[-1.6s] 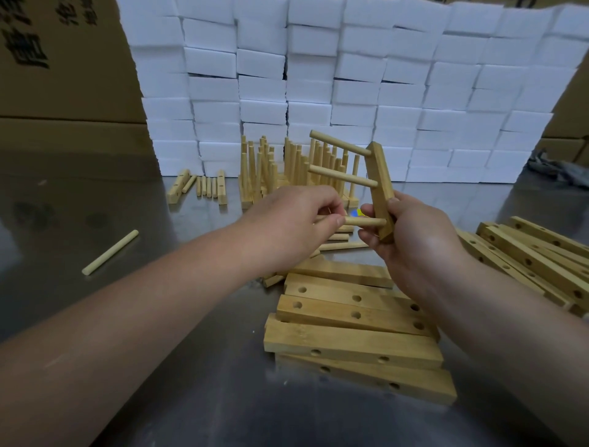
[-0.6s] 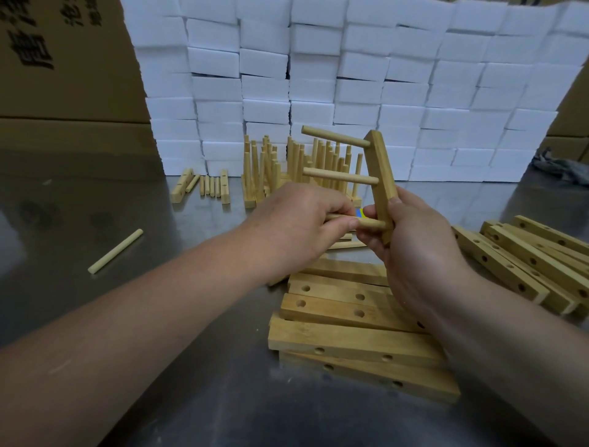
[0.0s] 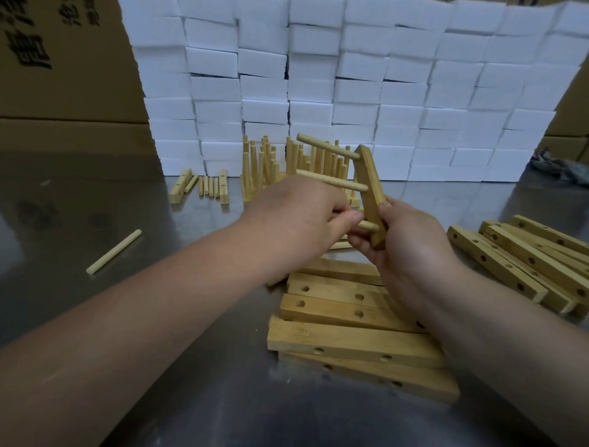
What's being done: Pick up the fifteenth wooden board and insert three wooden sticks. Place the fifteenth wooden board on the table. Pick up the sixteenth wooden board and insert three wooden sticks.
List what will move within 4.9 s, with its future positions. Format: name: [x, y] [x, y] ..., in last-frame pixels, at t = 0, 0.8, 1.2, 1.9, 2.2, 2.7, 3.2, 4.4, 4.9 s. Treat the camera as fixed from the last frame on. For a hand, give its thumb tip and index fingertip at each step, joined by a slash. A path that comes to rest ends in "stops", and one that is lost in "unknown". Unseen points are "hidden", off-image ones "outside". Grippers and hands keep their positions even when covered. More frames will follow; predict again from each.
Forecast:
wooden board with holes: [371, 195] [341, 209] [314, 195] [240, 190] [252, 207] [263, 221] [283, 224] [287, 222] [288, 225]
round wooden stick: [354, 222] [394, 163] [372, 151] [275, 159] [290, 178] [290, 188] [316, 201] [325, 214] [324, 204]
left hand: [366, 200]/[352, 215] [294, 198]/[294, 169] [273, 186]/[274, 173] [208, 184]/[206, 182] [214, 198]/[213, 193] [227, 221]/[222, 220] [239, 219]/[238, 221] [242, 215]/[248, 225] [243, 214]/[249, 221]
right hand: [374, 203]/[357, 195] [365, 200]/[339, 209] [383, 189]/[348, 208] [356, 204]/[337, 216] [351, 205]/[333, 217] [354, 206]/[339, 211] [350, 238]/[342, 230] [343, 228]/[334, 218] [333, 229]/[331, 221]

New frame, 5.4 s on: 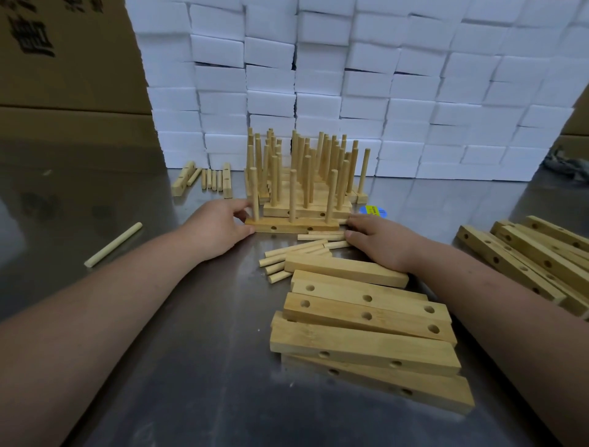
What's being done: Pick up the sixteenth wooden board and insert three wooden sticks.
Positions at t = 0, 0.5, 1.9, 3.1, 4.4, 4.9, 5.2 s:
wooden board with holes: [294, 225] [292, 213] [305, 219] [318, 219] stops
wooden board with holes: [368, 298] [368, 298] [368, 298] [367, 296] [371, 223] [377, 235] [384, 224]
round wooden stick: [331, 196] [329, 176] [339, 191] stops
round wooden stick: hidden hidden hidden hidden hidden [304, 272] [313, 207]
left hand: [254, 222]/[253, 204] [253, 211]/[255, 199] [277, 215]/[281, 210] [315, 240]/[315, 249] [314, 258]/[311, 262] [320, 269]/[324, 269] [328, 204]/[330, 208]
right hand: [342, 227]/[340, 225] [350, 234]/[336, 225] [339, 223]/[329, 216] [317, 333]/[310, 275] [334, 203]/[333, 210] [330, 207]/[324, 205] [343, 179]/[322, 151]

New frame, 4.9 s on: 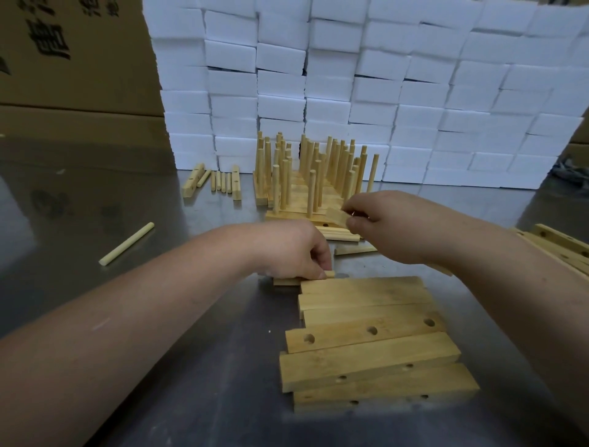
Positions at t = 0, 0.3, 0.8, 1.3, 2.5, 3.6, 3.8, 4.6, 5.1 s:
wooden board with holes: [387, 240] [393, 229] [397, 218] [394, 219] [400, 224] [370, 151] [386, 148] [383, 160] [369, 168]
round wooden stick: [313, 275] [324, 211] [338, 191] [336, 175] [337, 182] [302, 127] [331, 99] [332, 110] [312, 115]
round wooden stick: hidden [299, 246] [299, 246] [299, 246] [299, 246] [299, 246] [299, 246] [319, 176] [328, 164]
left hand: [330, 272]/[333, 272] [339, 208]/[341, 212] [337, 193]/[355, 177] [328, 175]/[349, 160] [335, 176]/[352, 170] [248, 139]/[278, 159] [305, 219]/[309, 222] [310, 186]/[308, 193] [313, 160]/[325, 155]
right hand: [341, 211]/[334, 210] [354, 184]/[334, 156] [368, 167]/[347, 166] [355, 178]/[354, 178] [362, 175]/[341, 144] [380, 156]/[374, 179] [392, 154]/[379, 169] [382, 170]/[364, 164] [369, 177]/[349, 147]

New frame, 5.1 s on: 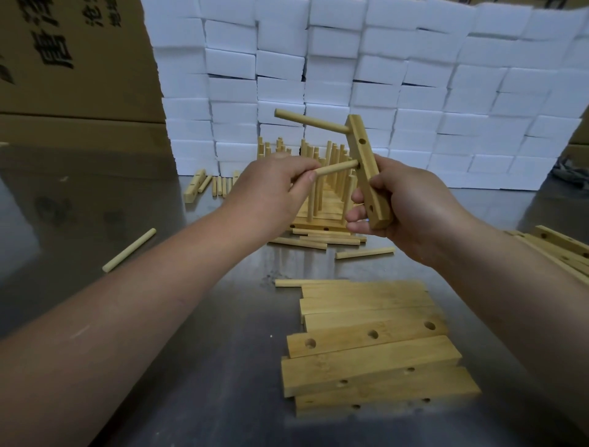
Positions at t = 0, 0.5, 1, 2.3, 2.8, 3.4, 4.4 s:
wooden board with holes: [368, 172] [367, 174] [363, 171] [377, 213] [382, 211] [381, 212] [402, 216]
round wooden stick: [311, 122] [307, 121] [303, 129] [319, 166] [327, 161] [327, 157] [334, 140]
round wooden stick: [327, 170] [331, 172] [332, 175] [321, 228] [327, 228] [323, 224] [373, 165]
left hand: [312, 165]/[324, 160] [324, 170]/[326, 176] [324, 168]/[321, 194] [313, 158]/[307, 182] [325, 146]/[323, 181] [329, 145]/[303, 173] [302, 168]/[318, 146]
right hand: [368, 182]/[348, 152] [370, 165]/[347, 155] [368, 167]/[347, 146] [358, 161]/[342, 133] [360, 155]/[345, 120] [359, 156]/[332, 137] [361, 176]/[342, 190]

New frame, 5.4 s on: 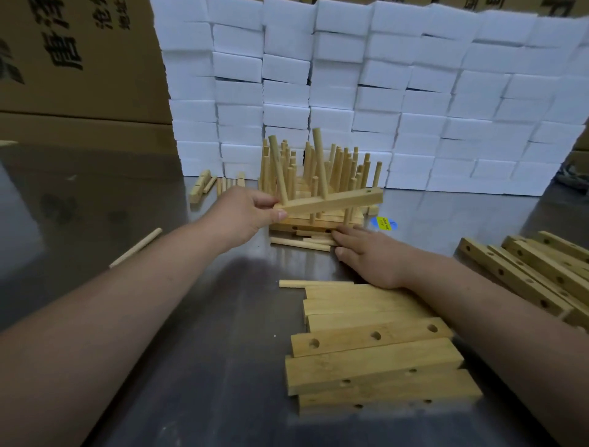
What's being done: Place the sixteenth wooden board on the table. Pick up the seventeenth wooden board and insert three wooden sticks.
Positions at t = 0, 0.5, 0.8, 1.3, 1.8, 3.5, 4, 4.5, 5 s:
wooden board with holes: [327, 203] [321, 219] [322, 220] [318, 227] [316, 233] [327, 226] stops
wooden board with holes: hidden hidden hidden hidden hidden hidden [398, 227] [388, 213] [394, 208]
round wooden stick: [279, 170] [276, 185] [277, 185] [280, 191] [278, 199] stops
round wooden stick: [321, 163] [315, 181] [316, 181] [315, 190] [314, 202] stops
round wooden stick: [300, 243] [300, 243] [300, 243] [300, 243] [300, 243] [310, 241] [340, 149] [344, 145] [343, 155]
round wooden stick: hidden hidden hidden [358, 270] [364, 273] hidden [372, 265] stops
left hand: [286, 211]/[280, 197] [281, 223]/[274, 208] [281, 223]/[276, 211] [279, 227]/[272, 213] [276, 227]/[266, 217] [305, 239]/[304, 239] [321, 143]/[329, 157] [324, 139]/[334, 152] [332, 148]/[331, 163]
right hand: [334, 245]/[328, 227] [331, 247]/[326, 243] [328, 248]/[326, 231] [335, 250]/[330, 260] [332, 244]/[335, 257] [327, 369]/[302, 320] [331, 185]/[342, 193] [358, 159]/[343, 165] [372, 170]/[359, 176]

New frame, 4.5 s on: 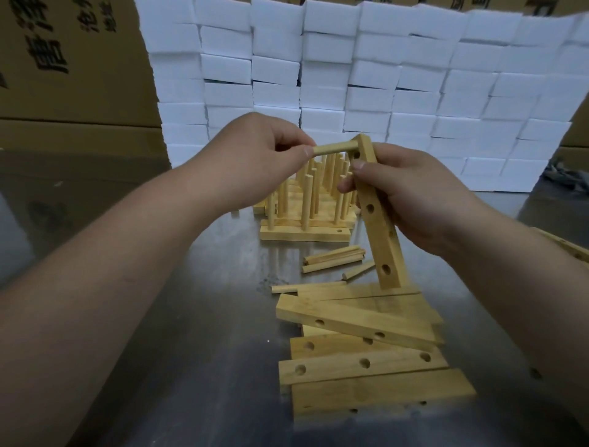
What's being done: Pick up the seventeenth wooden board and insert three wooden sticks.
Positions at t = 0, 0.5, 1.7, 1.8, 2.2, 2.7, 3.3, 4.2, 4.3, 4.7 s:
wooden board with holes: [379, 214] [386, 208] [384, 158] [380, 159] [389, 161] [383, 165] [384, 165] [396, 143] [408, 151] [385, 162]
round wooden stick: [329, 148] [329, 158] [328, 109] [325, 110] [337, 115] [334, 108] [341, 101] [345, 89] [365, 95] [339, 112]
round wooden stick: [333, 264] [333, 264] [333, 264] [333, 263] [327, 221] [341, 159] [347, 158] [348, 141] [362, 140] [340, 154]
left hand: [313, 141]/[324, 154] [322, 150]/[322, 165] [321, 252]/[320, 255] [323, 260]/[319, 261] [320, 222]/[324, 222] [307, 149]/[313, 175] [316, 154]/[334, 153] [288, 127]/[316, 165] [302, 166]/[320, 196] [316, 258]/[317, 254]
right hand: [348, 160]/[333, 167] [362, 172]/[350, 178] [377, 153]/[364, 162] [374, 154]/[362, 162] [387, 157]/[371, 163] [383, 161]/[362, 161] [384, 159]/[366, 146] [397, 137]/[381, 124] [407, 145]/[392, 137] [386, 158]/[367, 151]

